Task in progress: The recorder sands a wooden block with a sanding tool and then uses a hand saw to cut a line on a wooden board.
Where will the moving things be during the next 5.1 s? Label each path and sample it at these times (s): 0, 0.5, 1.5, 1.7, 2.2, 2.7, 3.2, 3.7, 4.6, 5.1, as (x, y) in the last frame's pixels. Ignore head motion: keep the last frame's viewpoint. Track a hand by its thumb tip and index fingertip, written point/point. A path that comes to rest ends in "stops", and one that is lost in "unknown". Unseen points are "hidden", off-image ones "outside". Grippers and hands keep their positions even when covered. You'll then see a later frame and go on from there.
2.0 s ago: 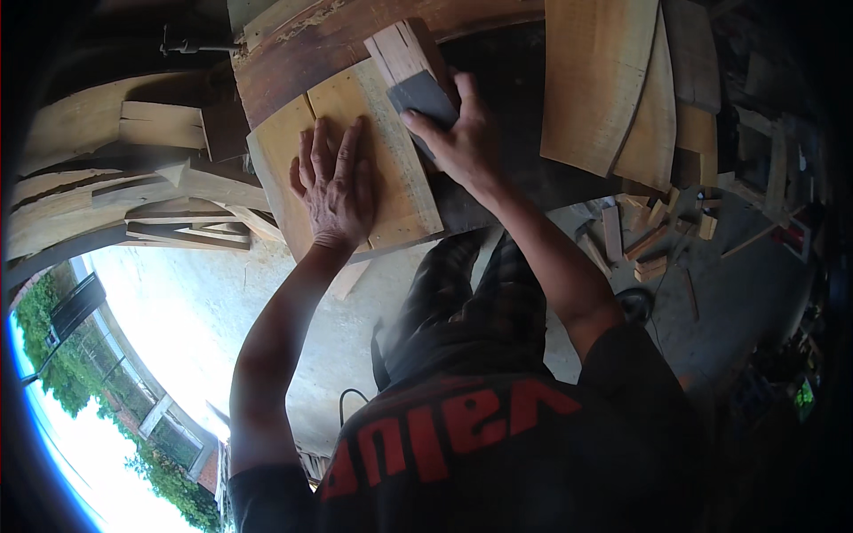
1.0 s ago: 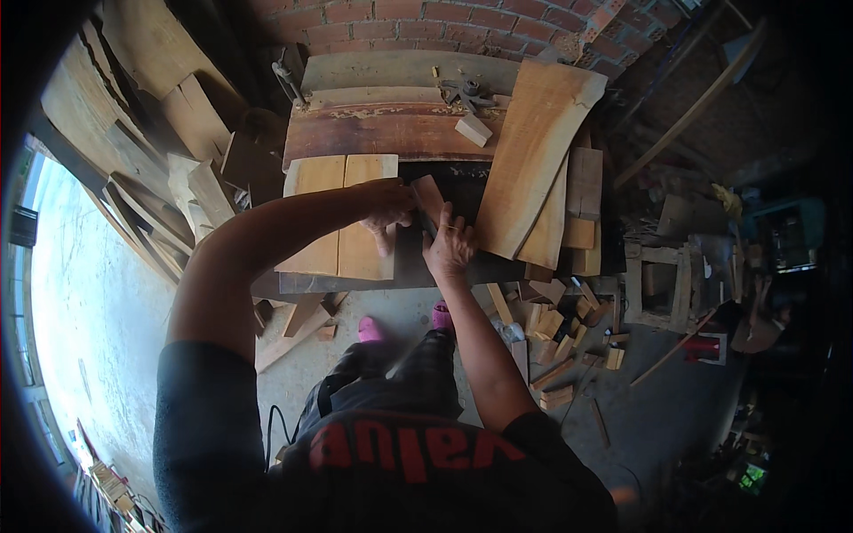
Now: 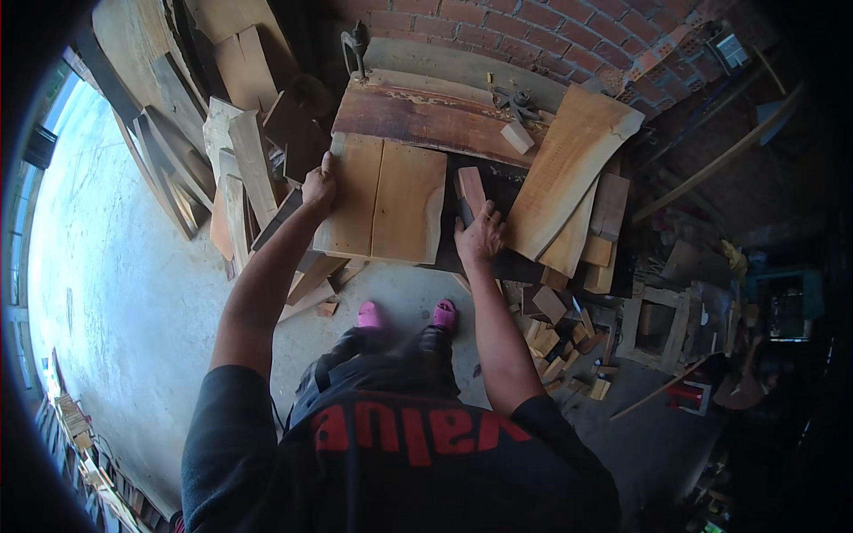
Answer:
wooden sanding block with sandpaper: (471, 195) (474, 194) (549, 195) (625, 220) (635, 182) stops
thick wooden block with saw cut: (609, 207) (609, 207) (609, 207) (609, 207) (609, 207) (609, 207) (603, 202) (635, 247) (619, 275) (547, 213)
pair of long live-edge planks: (570, 180) (570, 180) (570, 180) (570, 180) (570, 180) (570, 180) (570, 180) (570, 162) stops
left hand: (327, 152)/(330, 170) (332, 189)/(330, 178) (352, 211)/(335, 187) (347, 209)/(334, 187) (331, 203)/(315, 188) (356, 220)/(325, 205) (531, 287)/(550, 250) (544, 253)/(566, 228) (552, 252)/(568, 224) (563, 275)/(576, 248)
right hand: (461, 221)/(491, 202) (462, 221)/(494, 202) (540, 209)/(562, 210) (615, 227)/(625, 233) (625, 189)/(638, 195) (621, 199)/(630, 201) (592, 206)/(605, 208) (630, 258)/(633, 257) (617, 295)/(620, 286) (544, 227)/(552, 217)

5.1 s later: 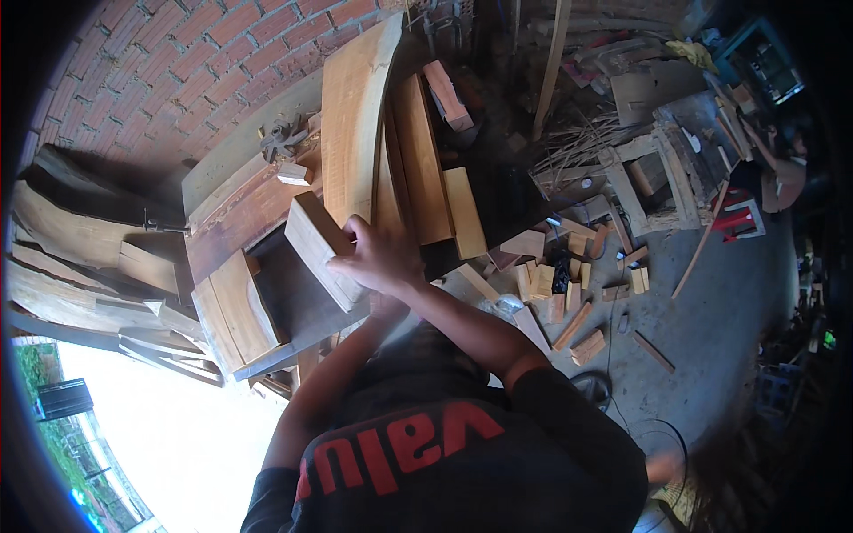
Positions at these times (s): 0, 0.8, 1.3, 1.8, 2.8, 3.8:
thick wooden block with saw cut: (324, 249) (282, 275) stops
pair of long live-edge planks: (357, 140) (363, 156) (356, 151) (277, 183) (222, 477) (249, 355)
left hand: (422, 268)/(406, 236) (404, 262)/(382, 227) (388, 273)/(367, 225) (315, 349)/(281, 325) (226, 513)/(210, 510) (240, 342)/(238, 343)
right hand: (333, 263)/(345, 238) (308, 268)/(313, 247) (350, 165)/(359, 167) (277, 207)/(286, 200) (242, 457)/(251, 460) (383, 368)/(393, 367)

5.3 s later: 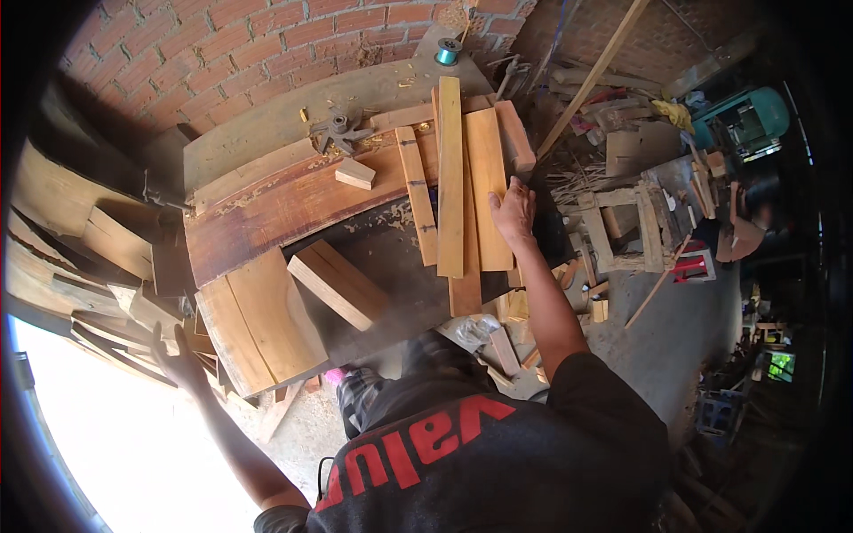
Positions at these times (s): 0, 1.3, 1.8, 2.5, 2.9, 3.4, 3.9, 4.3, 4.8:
square wooden panel with center seam: (261, 321) (261, 321) (261, 321) (261, 321) (261, 321) (261, 321) (272, 300) (279, 297) (290, 344)
thick wooden block with saw cut: (339, 284) (339, 284) (339, 284) (339, 284) (339, 284) (339, 284) (333, 283) (337, 272) (323, 294)
narrow orange wooden board: (488, 189) (452, 180) (424, 213) (440, 203) stops
hand saw with dark handle: hidden (490, 156) (466, 177) (497, 176) (460, 180) (457, 201) stops
left hand: (179, 328)/(161, 325) (428, 218)/(422, 218) (408, 237)/(401, 235) (432, 231)/(420, 224) (433, 253)/(412, 235) (253, 368)/(234, 369) (225, 326)/(234, 330) (231, 323)/(247, 330) (256, 397)/(276, 384)
right hand: (496, 194)/(513, 182) (452, 165)/(449, 169) (452, 187)/(455, 194) (494, 148)/(492, 156) (459, 181)/(463, 185) (438, 229)/(442, 217) (358, 309)/(359, 280) (356, 310)/(360, 270) (340, 318)/(344, 305)

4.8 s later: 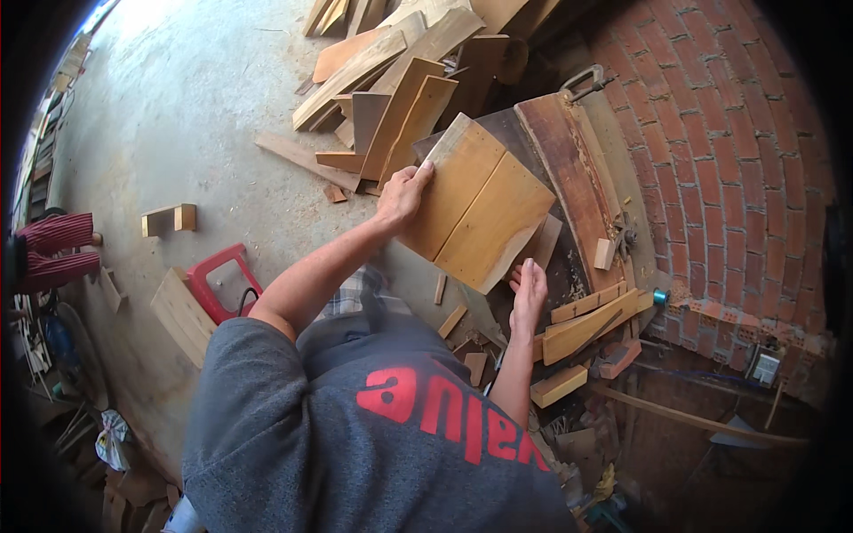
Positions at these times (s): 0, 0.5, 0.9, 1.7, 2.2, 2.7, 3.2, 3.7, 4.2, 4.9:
square wooden panel with center seam: (475, 203) (399, 264) (342, 259) (249, 171) (268, 148) (270, 153) (246, 136) (265, 134) (259, 124) (270, 127)
low pale wooden plank stool: (184, 317) (184, 317) (184, 317) (184, 317) (190, 326) (191, 302) (158, 237) (158, 185) (177, 199) (177, 199)
small U-shaped wooden stool: (169, 220) (169, 220) (169, 220) (169, 220) (169, 220) (169, 220) (169, 220) (169, 220) (169, 220) (177, 246)
left hand: (427, 163)/(429, 183) (339, 255)/(350, 267) (293, 247)/(300, 256) (257, 147)/(253, 139) (281, 123)/(278, 113) (286, 134)/(288, 118) (262, 124)/(268, 108) (278, 120)/(277, 114) (272, 112)/(273, 109) (282, 111)/(281, 110)
right hand: (526, 261)/(522, 259) (448, 275)/(439, 268) (388, 262)/(378, 261) (221, 377)/(223, 390) (193, 337)/(180, 330) (188, 315)/(194, 318) (150, 230)/(150, 237) (156, 167)/(156, 164) (163, 191)/(161, 204) (164, 237)/(172, 251)

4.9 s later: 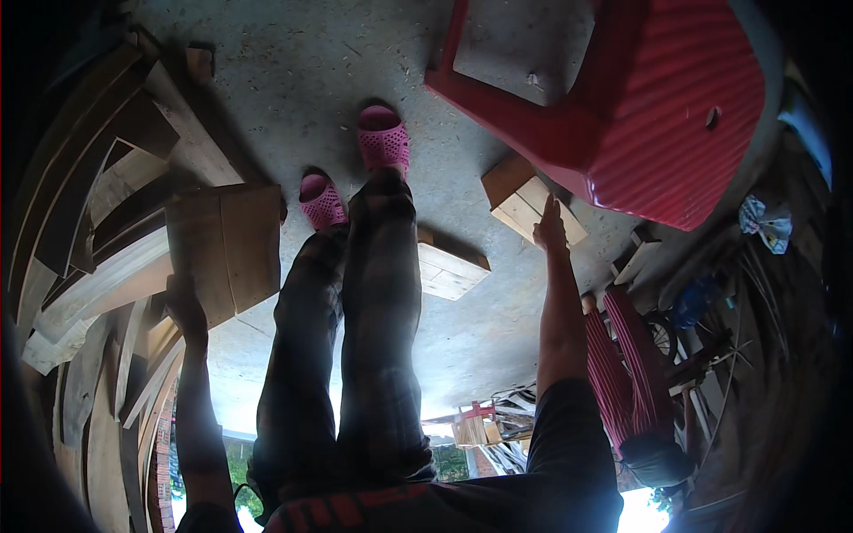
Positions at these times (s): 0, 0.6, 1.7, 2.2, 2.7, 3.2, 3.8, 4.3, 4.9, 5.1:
square wooden panel with center seam: (224, 253) (209, 271) (32, 207) hidden hidden hidden hidden hidden hidden hidden
small U-shaped wooden stool: (530, 203) (555, 234) hidden hidden hidden hidden hidden hidden hidden hidden
red plastic stool: (620, 107) (605, 69) hidden hidden hidden hidden hidden hidden hidden hidden
left hand: (184, 278)/(188, 278) (171, 303)/(171, 311) unknown
right hand: (533, 229)/(544, 202) (648, 130)/(680, 115) unknown

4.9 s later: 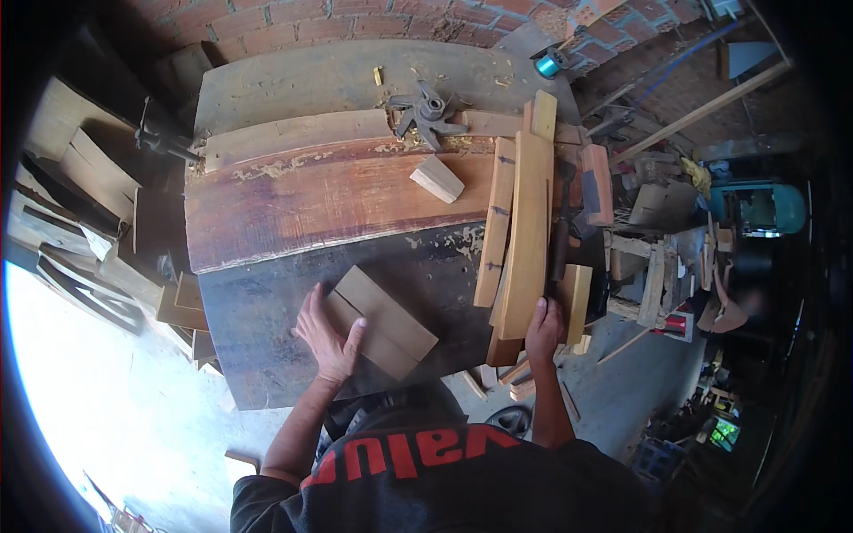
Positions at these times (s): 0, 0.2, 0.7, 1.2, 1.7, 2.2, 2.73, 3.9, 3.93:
thick wooden block with saw cut: (380, 322) (378, 321) (382, 323) (381, 303) (412, 312) (435, 326) (451, 335) (452, 324) (452, 324)
hand saw with dark handle: (552, 247) (558, 258) (562, 224) (415, 248) (403, 272) (418, 270) (426, 281) (427, 259) (428, 267)
left hand: (360, 319)/(312, 287) (366, 323)/(319, 290) (360, 309)/(321, 280) (336, 280)/(307, 263) (371, 283)/(351, 262) (402, 295)/(384, 275) (422, 301)/(407, 280) (421, 292)/(411, 270) (421, 293)/(410, 271)
right hand: (540, 301)/(544, 297) (545, 306)/(543, 303) (554, 304)/(554, 305) (454, 365)/(455, 355) (440, 373)/(444, 370) (452, 383)/(457, 382) stops

